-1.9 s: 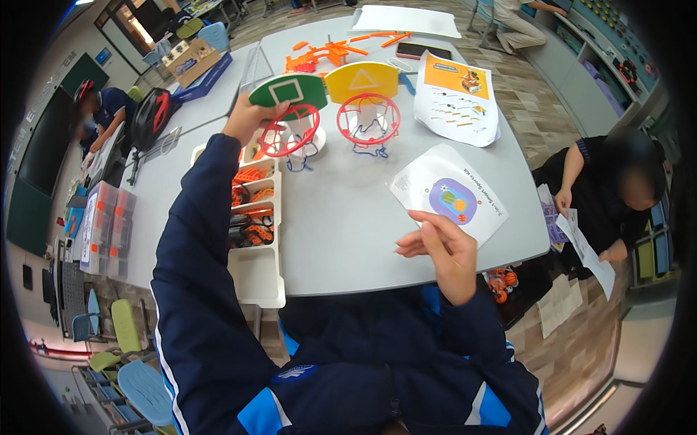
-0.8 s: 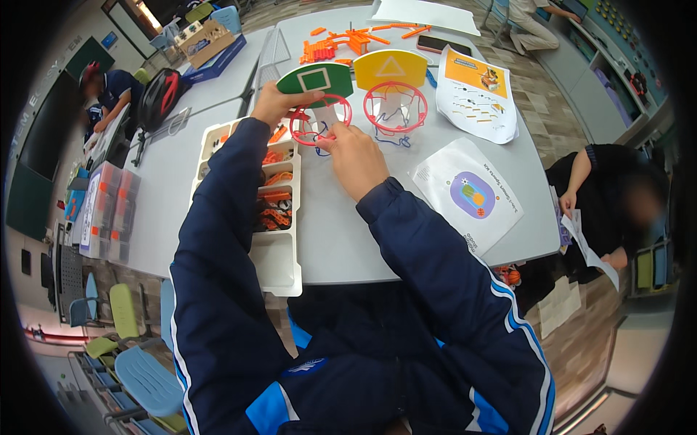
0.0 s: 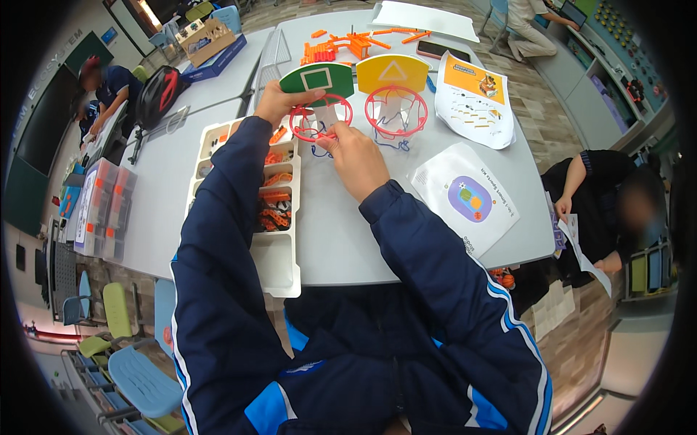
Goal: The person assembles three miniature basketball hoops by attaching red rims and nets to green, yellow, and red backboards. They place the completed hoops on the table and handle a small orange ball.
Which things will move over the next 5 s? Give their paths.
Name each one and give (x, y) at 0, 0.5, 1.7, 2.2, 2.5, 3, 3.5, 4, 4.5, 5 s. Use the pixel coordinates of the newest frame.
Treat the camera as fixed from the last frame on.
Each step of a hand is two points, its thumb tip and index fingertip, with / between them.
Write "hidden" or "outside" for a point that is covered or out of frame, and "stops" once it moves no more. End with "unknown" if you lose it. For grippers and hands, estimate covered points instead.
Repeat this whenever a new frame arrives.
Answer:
left hand: (319, 94)/(319, 83) (315, 90)/(316, 80) (344, 60)/(343, 38) (365, 66)/(368, 65) (368, 70)/(369, 63) (325, 62)/(327, 33) (331, 317)/(353, 297) (459, 322)/(455, 321) (471, 309)/(469, 320) (487, 311)/(479, 317)
right hand: (326, 141)/(334, 133) (377, 201)/(377, 161) (409, 140)/(411, 129) (412, 127)/(415, 123) (407, 133)/(412, 125) (467, 149)/(472, 117) (568, 249)/(569, 245) (517, 250)/(511, 259) (503, 268)/(505, 276) (498, 312)/(509, 302)

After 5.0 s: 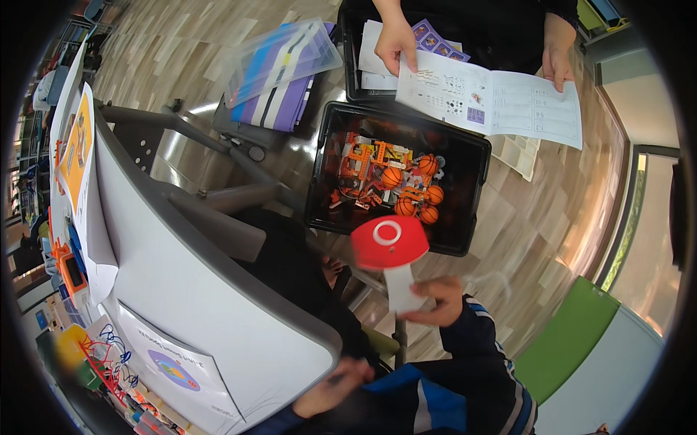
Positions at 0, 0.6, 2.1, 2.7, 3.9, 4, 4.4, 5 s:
red backboard with white post: (389, 244) (337, 308) (373, 326) outside outside outside outside (190, 417)
red rim with net: hidden hidden (430, 167) outside outside outside outside outside
small orange basketball: hidden hidden (447, 190) outside outside stops
left hand: (362, 367)/(368, 365) (363, 326)/(368, 320) (369, 347)/(375, 352) outside outside outside outside/(178, 430) (205, 425)/(193, 414)
right hand: (405, 315)/(413, 291) (377, 206)/(374, 200) (453, 159)/(447, 173) outside outside/(164, 430) outside/(164, 432) outside outside

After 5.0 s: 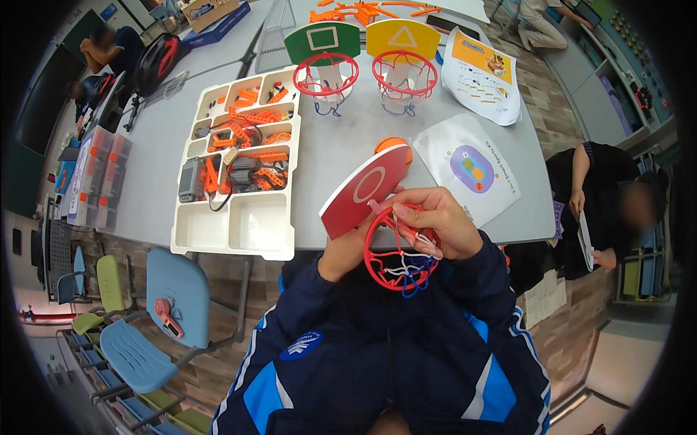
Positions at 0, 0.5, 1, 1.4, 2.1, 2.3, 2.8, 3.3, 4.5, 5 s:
red backboard with white post: (366, 191) (384, 209) (383, 209) (360, 218) (378, 252) (361, 245) (365, 229) (390, 261) (388, 276) (406, 273)
red rim with net: (401, 249) (408, 257) (401, 263) (430, 276) (420, 284) (415, 286) (407, 287) (414, 307) (395, 321) (342, 325)
left hand: (383, 212)/(387, 195) (389, 216)/(398, 188) (391, 215)/(396, 185) (392, 231)/(387, 205) (403, 251)/(402, 214) (399, 260)/(401, 229) (389, 245)/(399, 218) (392, 261)/(416, 211) (393, 268)/(423, 221) (413, 306)/(413, 309)
right hand: (398, 203)/(379, 211) (402, 211)/(393, 224) (400, 219)/(390, 230) (422, 237)/(412, 249) (414, 248)/(406, 260) (412, 250)/(404, 263) (403, 241)/(392, 262) (411, 246)/(400, 262) (441, 279)/(425, 245) (412, 273)/(392, 255)

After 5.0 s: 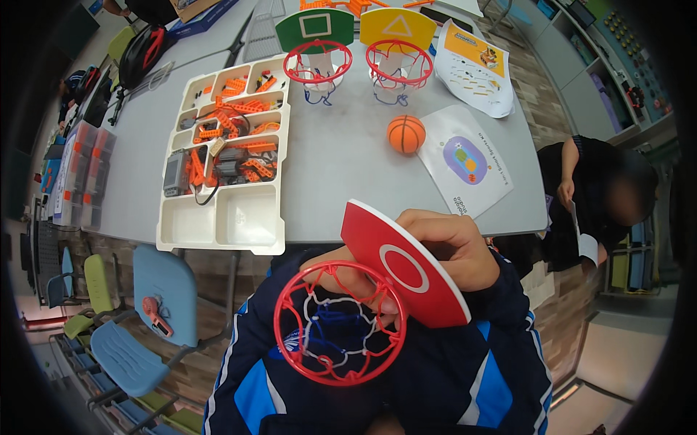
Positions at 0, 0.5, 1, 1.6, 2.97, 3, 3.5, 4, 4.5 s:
red backboard with white post: (405, 266) (404, 250) (414, 191) (358, 106) (277, 137) (277, 133) (285, 124) (281, 125) (274, 134)
red rim with net: (340, 323) (327, 301) (354, 208) (417, 140) (288, 187) (288, 185) (290, 179) (286, 179) (285, 191)
white round slotted base: hidden hidden hidden hidden hidden hidden hidden (466, 253) (527, 243)
left hand: (413, 301)/(412, 303) (401, 288)/(412, 288) (388, 236)/(418, 254) (397, 139)/(400, 133) (359, 205)/(356, 202) (359, 206)/(355, 204) (357, 213)/(353, 211) (354, 213)/(348, 211) (354, 204)/(349, 201)
right hand: (412, 267)/(390, 248) (403, 256)/(397, 256) (413, 210)/(408, 185) (460, 194)/(453, 157) (465, 253)/(465, 247) (465, 253)/(465, 247) (467, 260)/(461, 248) (473, 260)/(475, 257) (535, 248)/(538, 246)

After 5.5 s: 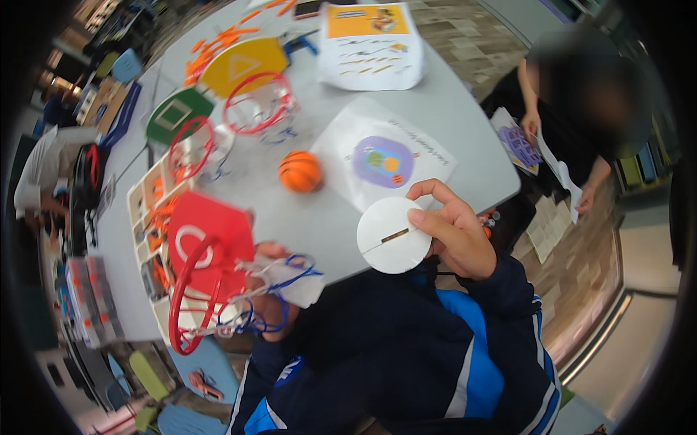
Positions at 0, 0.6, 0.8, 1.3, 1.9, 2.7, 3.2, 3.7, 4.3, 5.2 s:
red backboard with white post: (210, 245) (216, 227) (210, 234) (223, 223) (259, 216) (379, 145) outside (332, 13) (347, 28) (334, 33)
red rim with net: (198, 295) (281, 280) (281, 293) (301, 290) (323, 280) (412, 224) (509, 60) (355, 34) (368, 59) (356, 66)
white round slotted base: (394, 235) (327, 288) (320, 291) (319, 299) (327, 287) (357, 221) (443, 73) (344, 73) (349, 83) (342, 84)
orange and white instruction sheet: (369, 46) (369, 46) (369, 46) (369, 46) (369, 46) (369, 46) (363, 39) (407, 31) (434, 41) (424, 41)
left hand: (244, 277)/(270, 251) (287, 256)/(294, 223) (287, 260)/(293, 226) (311, 251)/(307, 233) (323, 253)/(325, 237) (405, 184)/(388, 145) (414, 92)/(391, 67) (435, 93)/(418, 73) (451, 108)/(439, 84) (454, 108)/(446, 84)
right hand: (416, 213)/(404, 198) (331, 248)/(315, 230) (331, 252)/(313, 231) (338, 255)/(322, 226) (353, 249)/(331, 226) (389, 188)/(379, 172) (482, 63)/(467, 50) (360, 58)/(358, 48) (368, 68)/(369, 62) (361, 76)/(357, 58)

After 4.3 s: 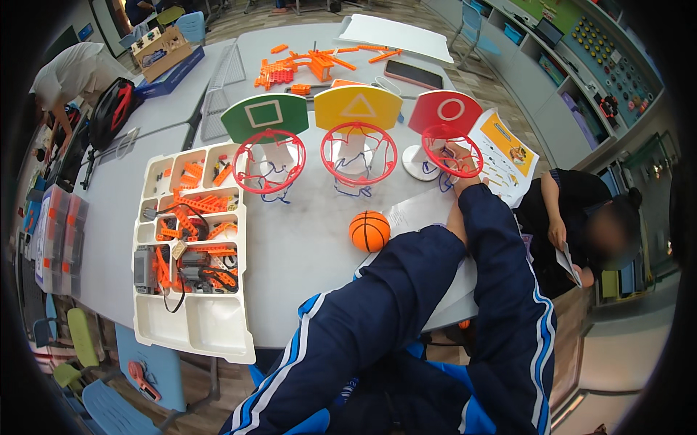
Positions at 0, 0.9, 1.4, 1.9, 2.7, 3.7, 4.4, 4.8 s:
orange and white instruction sheet: (503, 156) (505, 159) (510, 159) (510, 159) (510, 159) (520, 162) (528, 265) (487, 267)
white booklet with purple picture: (423, 217) (423, 217) (423, 217) (423, 217) (423, 217) (439, 252) (495, 284) (500, 306)
left hand: (488, 212)/(485, 188) (491, 213)/(490, 189) (487, 216)/(489, 190) (491, 211)/(492, 189) (491, 207)/(492, 195) (460, 303)/(460, 258) (460, 341)/(496, 317) (462, 331)/(482, 306)
right hand: (435, 153)/(437, 147) (427, 158)/(429, 140) (476, 143)/(480, 118) (441, 156)/(433, 113) (503, 138)/(504, 122) (542, 183)/(554, 170) (538, 299)/(533, 276) (521, 304)/(530, 279)

